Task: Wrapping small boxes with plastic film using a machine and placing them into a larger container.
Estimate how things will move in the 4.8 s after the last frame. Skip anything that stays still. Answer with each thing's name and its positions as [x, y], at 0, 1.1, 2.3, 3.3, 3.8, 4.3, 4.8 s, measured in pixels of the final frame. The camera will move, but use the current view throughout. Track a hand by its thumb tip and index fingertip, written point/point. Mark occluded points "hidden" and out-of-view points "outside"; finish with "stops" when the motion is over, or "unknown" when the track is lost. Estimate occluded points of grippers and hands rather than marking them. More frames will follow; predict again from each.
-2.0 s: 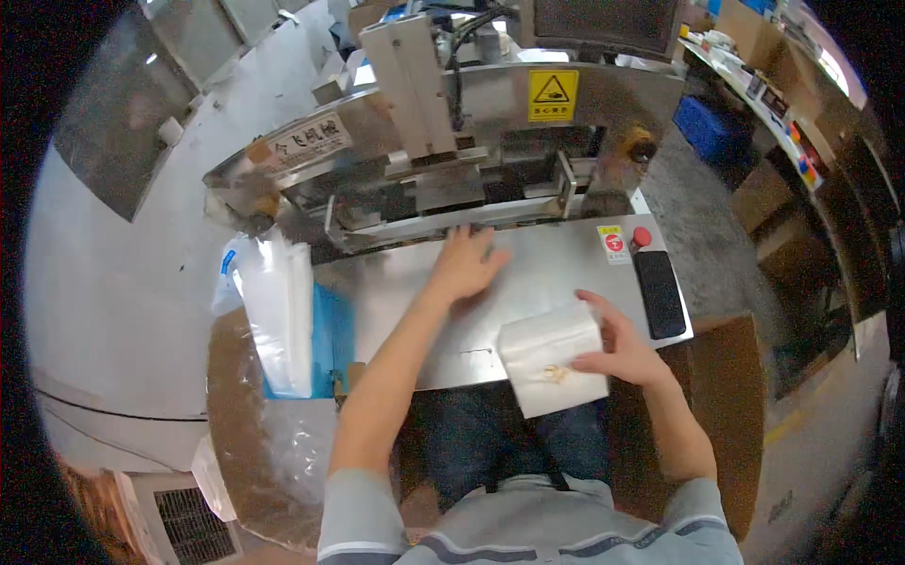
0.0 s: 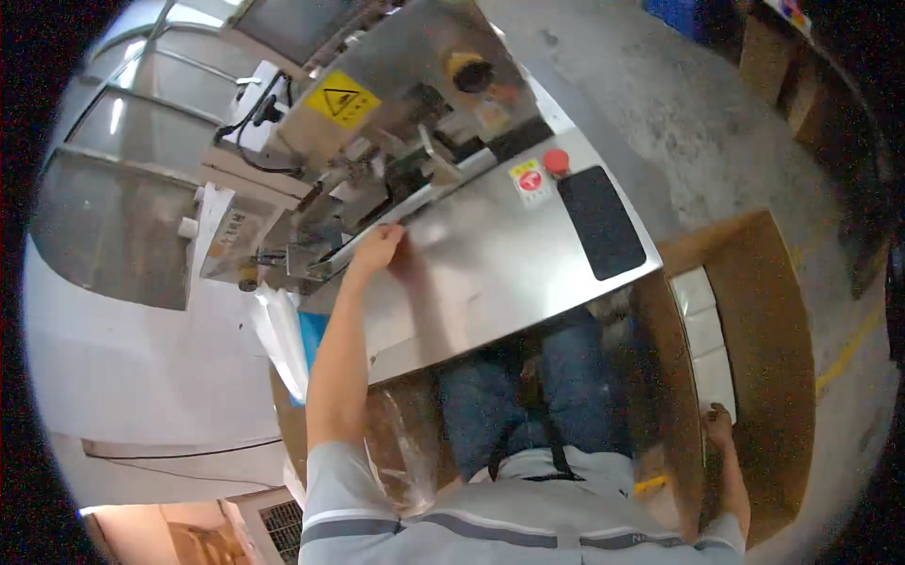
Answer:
clear plastic bag: hidden hidden [413, 388] [416, 328] [412, 249] [406, 246] [404, 255]
left hand: [391, 238]/[382, 245] [297, 351]/[295, 351] [410, 389]/[416, 387] [385, 325]/[391, 323] [377, 219]/[380, 224] [382, 213]/[385, 211] [435, 314]/[409, 294]
right hand: [689, 418]/[693, 410] [760, 280]/[770, 261] [417, 370]/[414, 365] [439, 306]/[449, 296] [411, 193]/[424, 192] [404, 202]/[412, 195] [403, 227]/[398, 198]

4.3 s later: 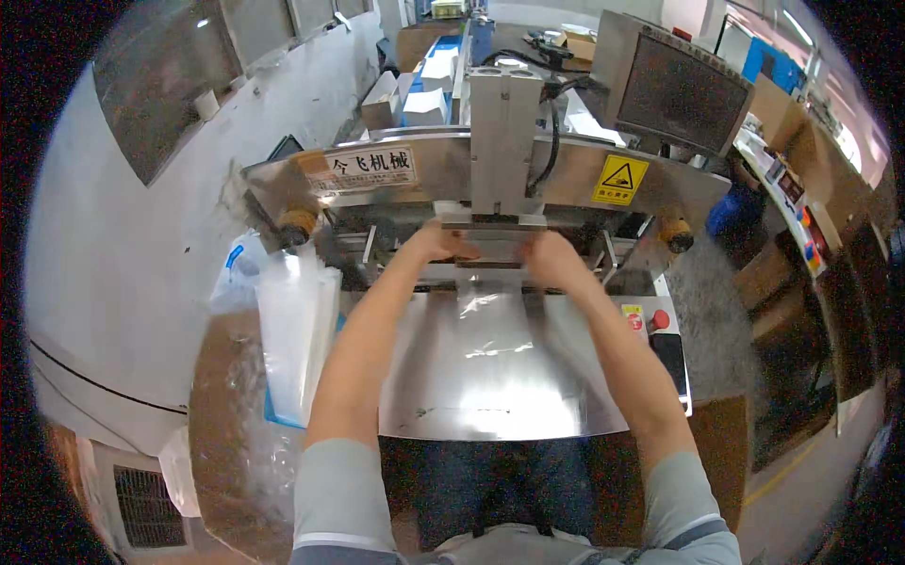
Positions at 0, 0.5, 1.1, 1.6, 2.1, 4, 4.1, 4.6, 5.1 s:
white wrapped tissue pack: hidden hidden hidden [515, 306] [515, 306] [582, 416] [568, 415] [601, 485] [688, 537]
clear plastic bag: [492, 294] [512, 309] [512, 301] hidden hidden hidden hidden hidden hidden
left hand: [487, 246]/[480, 243] [520, 384]/[499, 349] [521, 381]/[496, 347] [504, 370]/[457, 339] [485, 362]/[450, 336] [205, 423]/[180, 413] [207, 451]/[181, 448] [586, 495]/[580, 429] [577, 387]/[567, 351]
right hand: [535, 259]/[540, 256] [521, 280]/[530, 250] [521, 267]/[534, 245] [521, 258]/[531, 232] [584, 369]/[586, 341] [603, 433]/[629, 377] [597, 427]/[610, 383] [628, 519]/[685, 463] [683, 547]/[700, 530]

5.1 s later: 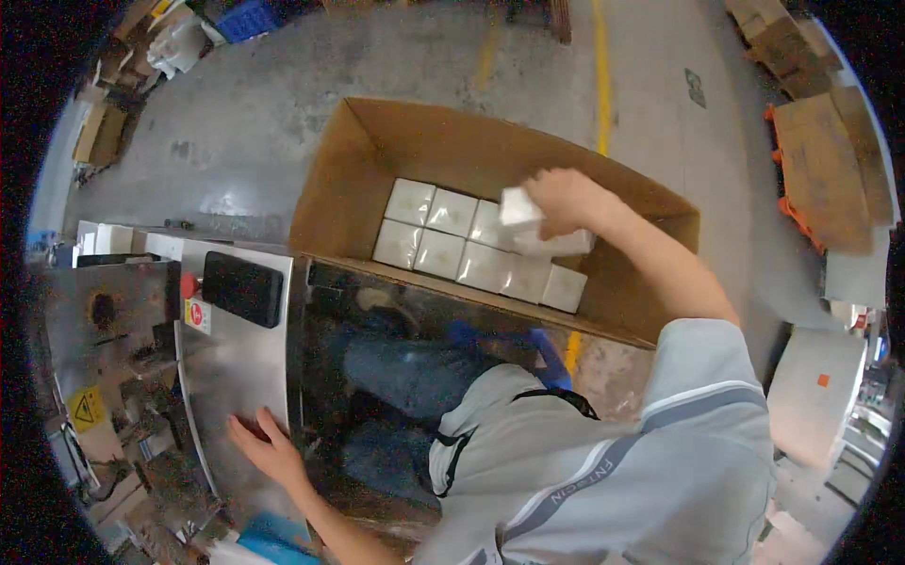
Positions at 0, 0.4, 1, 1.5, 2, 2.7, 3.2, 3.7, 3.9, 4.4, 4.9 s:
white wrapped tissue pack: [542, 223] [567, 253] hidden hidden hidden hidden hidden hidden hidden hidden hidden
clear plastic bag: hidden hidden hidden [282, 558] [249, 546] [296, 501] [289, 492] [243, 446] [222, 439] [213, 428] [219, 444]
left hand: [263, 414]/[236, 415] [257, 428]/[234, 427] [267, 434]/[269, 427] outside [266, 560]/[256, 552] [313, 507]/[278, 513] [298, 507]/[302, 506] [212, 454]/[224, 450] [183, 447]/[195, 451] [171, 437]/[172, 429] [262, 451]/[247, 452]
right hand: [555, 235]/[543, 197] [570, 267]/[573, 260] [488, 223]/[480, 210] [395, 214]/[381, 196] [255, 485]/[190, 461] [315, 489]/[306, 483] [304, 483]/[300, 472] [208, 416]/[212, 404] [181, 405]/[183, 394] [199, 421]/[178, 414] [199, 424]/[180, 417]

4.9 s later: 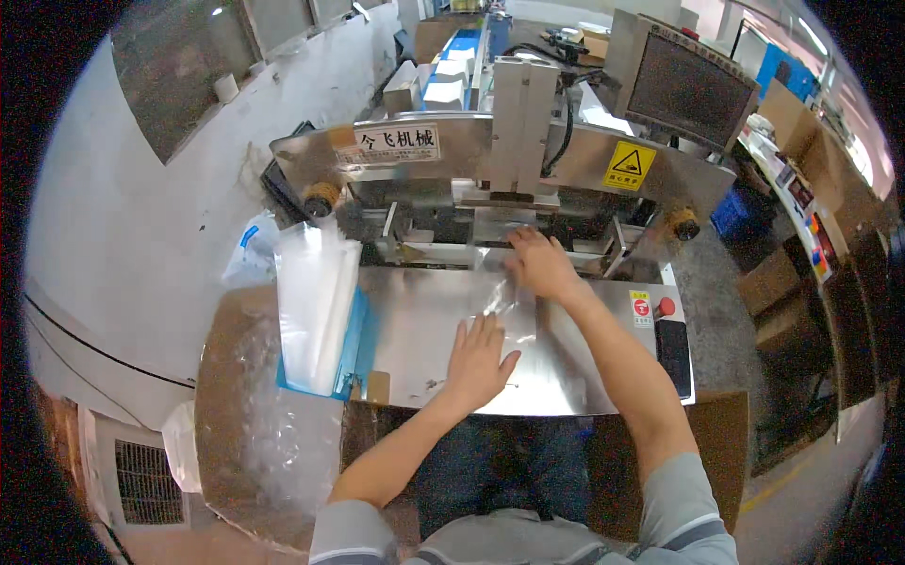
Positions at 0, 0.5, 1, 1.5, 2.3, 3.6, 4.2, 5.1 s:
white wrapped tissue pack: hidden hidden hidden hidden [504, 288] [612, 411] [621, 406] [642, 466]
left hand: [519, 355]/[504, 330] [537, 357]/[512, 324] [545, 352]/[516, 316] [530, 399]/[509, 364] [499, 422]/[483, 389] [545, 284]/[526, 279] [208, 394]/[188, 384] [618, 464]/[619, 398]
right hand: [517, 264]/[518, 236] [517, 266]/[520, 240] [521, 255]/[521, 231] [515, 243]/[519, 223] [569, 341]/[571, 313] [627, 431]/[654, 376] [628, 431]/[667, 374] [661, 480]/[673, 445]

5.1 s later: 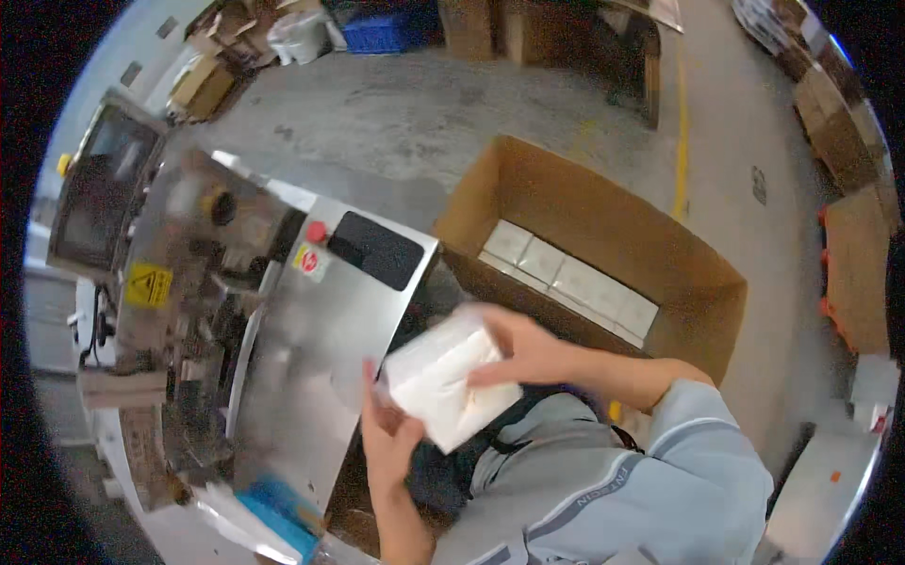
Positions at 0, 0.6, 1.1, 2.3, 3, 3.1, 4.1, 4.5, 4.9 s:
white wrapped tissue pack: [450, 379] [498, 282] hidden hidden hidden hidden hidden hidden hidden
clear plastic bag: hidden hidden hidden [339, 491] [349, 450] [343, 446] [257, 399] stops
left hand: [418, 418]/[365, 365] [349, 398]/[315, 384] [347, 400]/[330, 392] [320, 507]/[322, 492] [359, 463]/[350, 452] [353, 465]/[351, 462] [225, 403]/[224, 390] [331, 411]/[295, 414] [326, 411]/[295, 415]
right hand: [479, 370]/[465, 311] [512, 274]/[519, 289] [630, 259]/[627, 253] [336, 470]/[317, 458] [363, 444]/[357, 433] [369, 443]/[366, 431] [227, 366]/[226, 353] [251, 377]/[229, 357] [249, 372]/[229, 354]

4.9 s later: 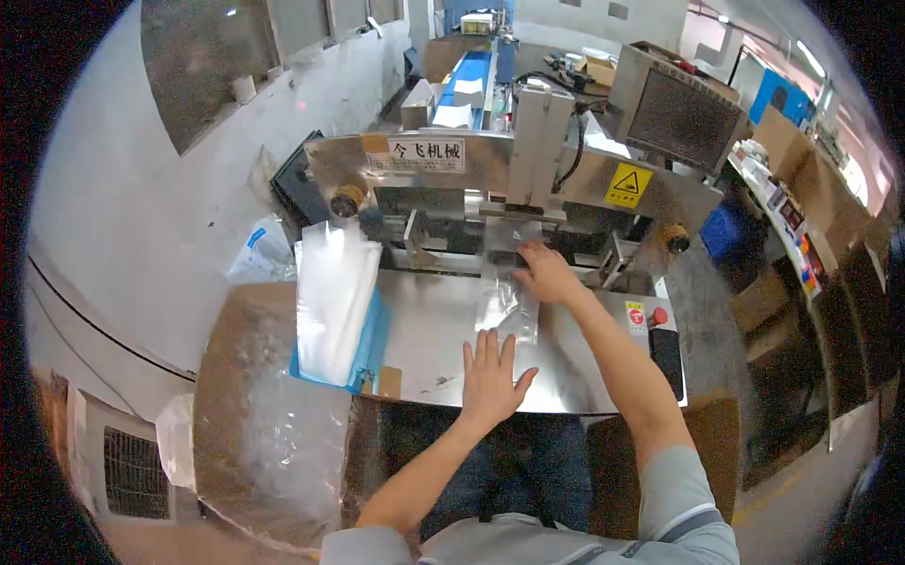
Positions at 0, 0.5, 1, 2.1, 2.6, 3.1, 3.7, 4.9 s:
white wrapped tissue pack: hidden hidden [511, 290] [532, 335] [570, 398] [611, 408] [594, 410] [643, 458]
left hand: [537, 370]/[512, 337] [527, 369]/[505, 339] [514, 362]/[482, 332] [498, 304]/[493, 305] [596, 351]/[602, 346] [218, 374]/[201, 368] [566, 399]/[565, 381] [563, 375]/[561, 339]
right hand: [520, 273]/[526, 247] [523, 250]/[527, 235] [529, 256]/[535, 247] [553, 333]/[564, 313] [594, 405]/[594, 352] [628, 436]/[639, 364] [661, 423]/[671, 378] [642, 452]/[643, 447]

